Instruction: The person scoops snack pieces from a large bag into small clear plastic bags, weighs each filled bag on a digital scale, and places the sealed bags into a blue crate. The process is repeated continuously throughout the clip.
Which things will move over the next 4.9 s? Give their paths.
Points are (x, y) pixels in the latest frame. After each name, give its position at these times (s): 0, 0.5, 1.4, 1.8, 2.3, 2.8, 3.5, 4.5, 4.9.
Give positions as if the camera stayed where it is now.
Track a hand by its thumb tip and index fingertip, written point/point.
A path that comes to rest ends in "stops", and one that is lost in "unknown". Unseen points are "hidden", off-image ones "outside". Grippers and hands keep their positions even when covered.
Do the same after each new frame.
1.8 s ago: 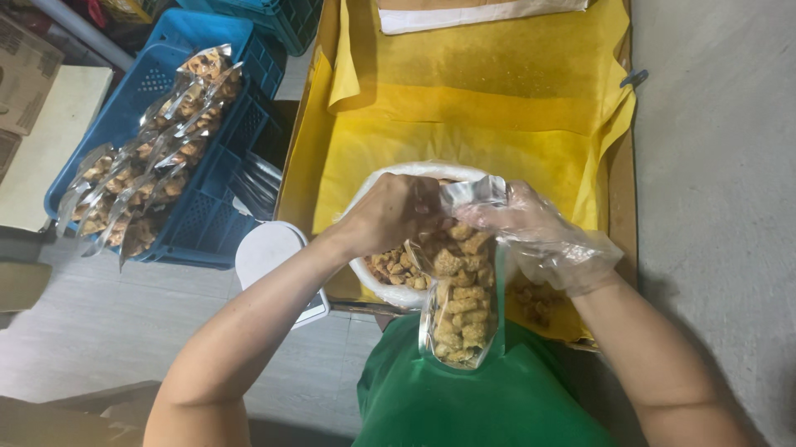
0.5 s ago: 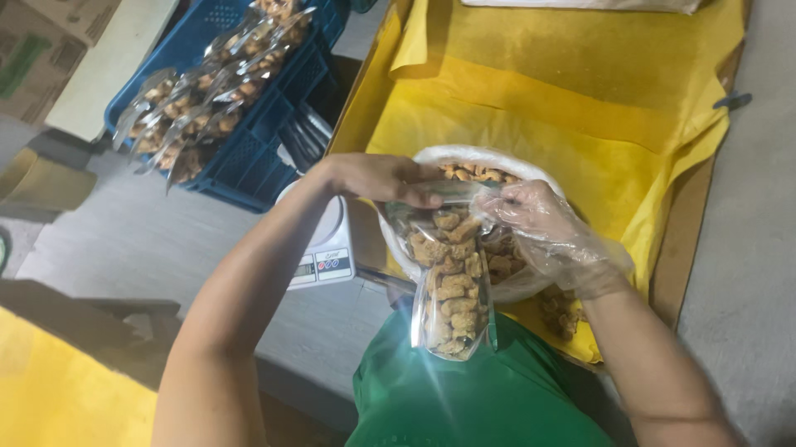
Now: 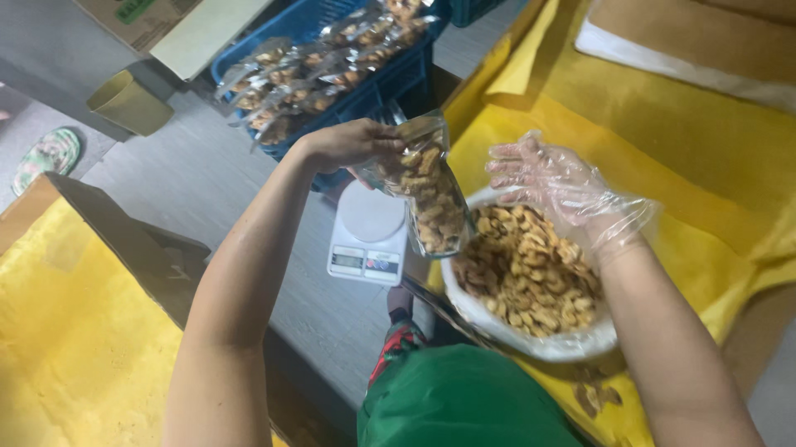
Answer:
clear foil-backed snack pouch: (430, 189) outside (306, 43) stops
clear foil-backed snack pouch: hidden hidden hidden hidden hidden (438, 169) (569, 288) (553, 232) (560, 233)
left hand: (399, 143)/(407, 148) outside (352, 130)/(356, 130) (377, 168)/(369, 169) (366, 161)/(369, 166) (449, 182)/(460, 173) (587, 287)/(587, 292) (558, 268)/(565, 261) (573, 276)/(556, 274)
right hand: (524, 142)/(498, 157) (367, 58)/(364, 63) (385, 97)/(384, 106) (393, 121)/(391, 128) (402, 149)/(401, 155) (500, 190)/(528, 151) (567, 252)/(571, 209) (581, 282)/(585, 260) (575, 271)/(584, 266)

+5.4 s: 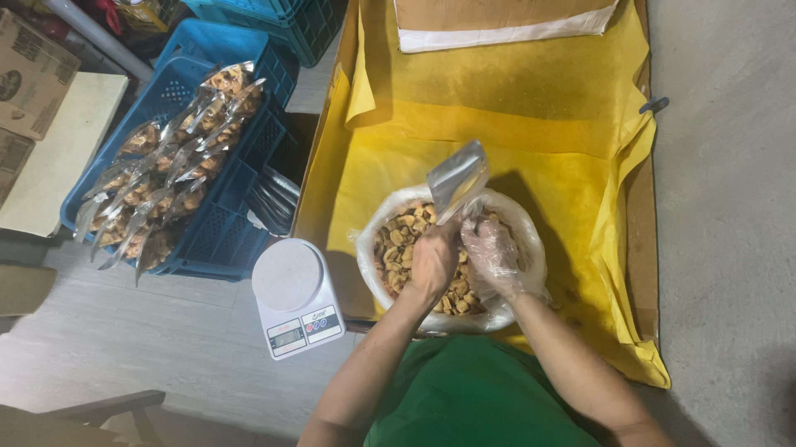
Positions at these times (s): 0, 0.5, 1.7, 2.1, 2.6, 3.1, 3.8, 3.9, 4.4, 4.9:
clear foil-backed snack pouch: (458, 186) (452, 188) (453, 210) (448, 212) (448, 218) (462, 223) (358, 181) (333, 197) (314, 214) (320, 223)
left hand: (451, 230)/(456, 220) (450, 237)/(456, 212) (357, 207)/(369, 192) (368, 215)/(369, 198) (389, 224)/(384, 205) (376, 215)/(386, 218) (339, 204)/(364, 156) (312, 221)/(323, 166) (297, 240)/(299, 190) (304, 248)/(308, 199)
right hand: (477, 227)/(467, 213) (470, 211)/(467, 223) (512, 212)/(509, 207) (495, 217)/(493, 214) (487, 219)/(480, 215) (511, 221)/(505, 208) (422, 211)/(417, 193) (401, 248)/(402, 231) (392, 274)/(393, 246) (374, 289)/(374, 266)

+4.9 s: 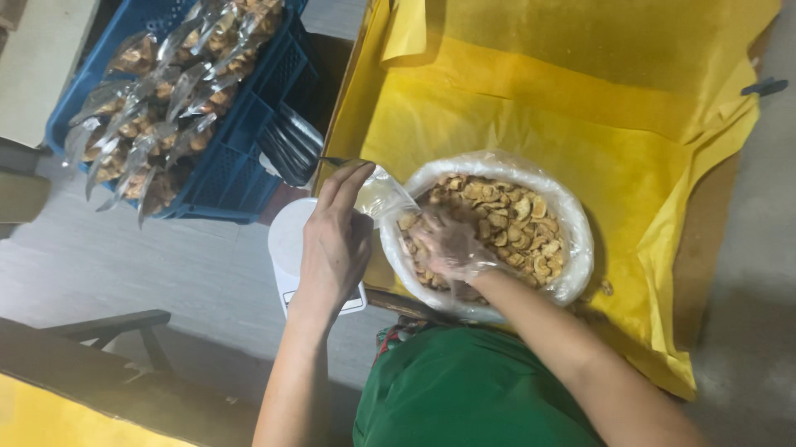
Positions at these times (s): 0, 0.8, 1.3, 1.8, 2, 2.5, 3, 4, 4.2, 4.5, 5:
clear foil-backed snack pouch: (379, 195) (411, 214) (403, 214) (446, 208) (456, 210) (440, 219) (459, 236) (519, 238) (515, 234) (475, 224) (415, 217)
handful of golden snack pieces: hidden hidden hidden hidden hidden hidden (521, 236) (545, 235) hidden hidden hidden
left hand: (355, 221)/(370, 164) (383, 236)/(401, 183) (372, 236)/(391, 182) (414, 228)/(440, 176) (421, 229)/(450, 180) (409, 236)/(433, 187) (439, 252)/(460, 202) (528, 259)/(513, 201) (520, 257)/(510, 202) (460, 238)/(456, 187) (398, 232)/(393, 183)
right hand: (409, 254)/(410, 228) (450, 276)/(459, 223) (470, 213)/(470, 215) (531, 227)/(535, 202) (444, 274)/(465, 226) (470, 266)/(470, 245) (517, 228)/(511, 223) (576, 207)/(569, 185) (596, 193)/(559, 176) (509, 242)/(512, 208) (458, 262)/(459, 239)

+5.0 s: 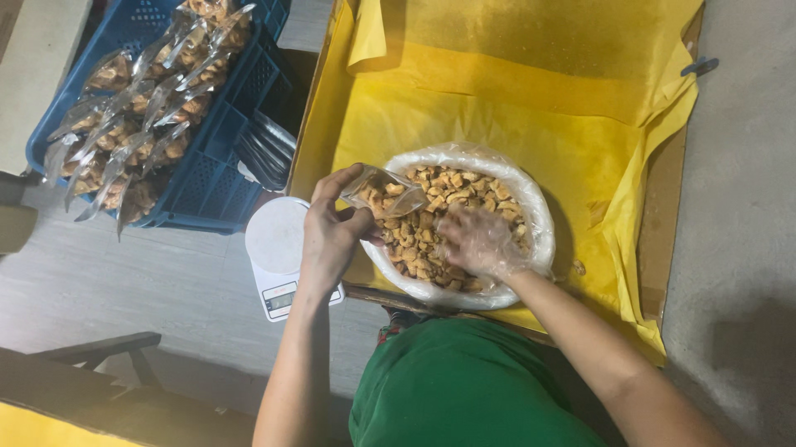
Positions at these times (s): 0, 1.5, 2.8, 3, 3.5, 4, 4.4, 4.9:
clear foil-backed snack pouch: (384, 196) (427, 209) (466, 211) (456, 215) (427, 213) (442, 214) (451, 207) (456, 192)
handful of golden snack pieces: hidden hidden hidden hidden hidden (497, 210) (487, 177) (463, 183)
left hand: (368, 211)/(361, 165) (420, 238)/(417, 181) (461, 216)/(463, 182) (439, 227)/(448, 188) (407, 239)/(425, 186) (431, 230)/(443, 183) (450, 220)/(454, 178) (445, 206)/(450, 168)
right hand: (440, 248)/(440, 227) (493, 208)/(496, 180) (563, 229)/(529, 188) (551, 188)/(538, 171) (461, 250)/(452, 233) (495, 208)/(487, 202) (485, 161)/(484, 127) (501, 159)/(516, 137)

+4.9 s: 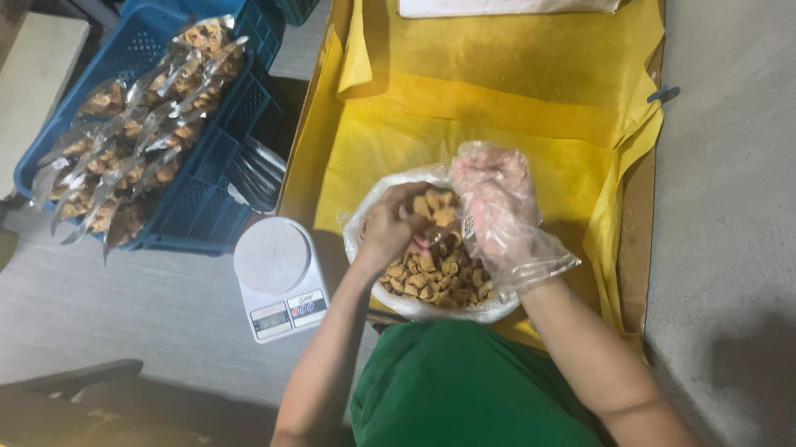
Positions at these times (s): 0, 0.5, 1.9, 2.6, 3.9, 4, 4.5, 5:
clear foil-backed snack pouch: (433, 214) (414, 225) (208, 258) (223, 253) (416, 161) (420, 159) (383, 166) (394, 201)
left hand: (423, 227)/(427, 191) (396, 228)/(406, 192) (112, 264)/(132, 262) (226, 280)/(204, 254) (407, 120)/(423, 114) (401, 115)/(414, 103) (372, 176)/(359, 177) (388, 206)/(382, 200)
right hand: (472, 182)/(484, 161) (498, 223)/(506, 208) (441, 240)/(440, 234) (442, 246)/(442, 239) (464, 199)/(453, 182) (464, 202)/(453, 187) (454, 227)/(443, 215) (432, 242)/(432, 239)

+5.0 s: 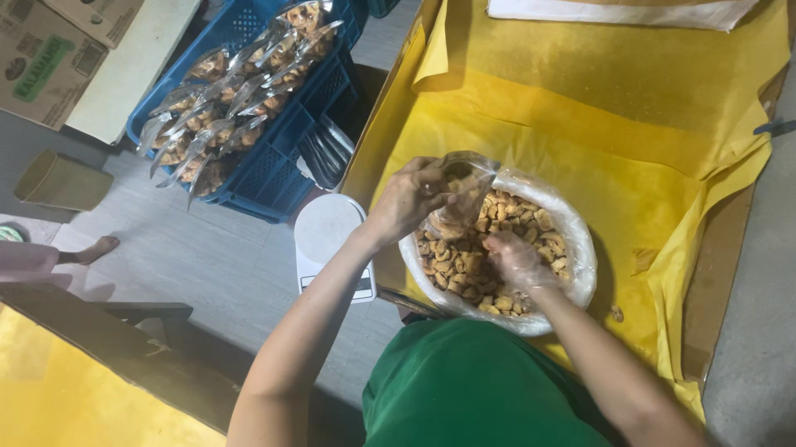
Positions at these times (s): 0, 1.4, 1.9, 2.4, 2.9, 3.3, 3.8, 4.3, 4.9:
clear foil-backed snack pouch: (459, 195) (507, 215) (519, 299) (518, 300) (530, 299) (531, 300) (533, 298) (518, 293) (517, 295)
left hand: (452, 200)/(446, 193) (501, 178)/(489, 180) (519, 245)/(526, 233) (509, 201)/(507, 217) (521, 225)/(532, 210) (520, 204)/(532, 188) (548, 250)/(551, 217) (545, 226)/(543, 216) (486, 230)/(481, 213)
right hand: (486, 244)/(485, 241) (569, 178)/(564, 165) (571, 219)/(532, 181) (559, 247)/(525, 186) (565, 241)/(543, 229) (575, 242)/(565, 237) (570, 243)/(553, 221) (574, 236)/(557, 226) (574, 236)/(557, 224)

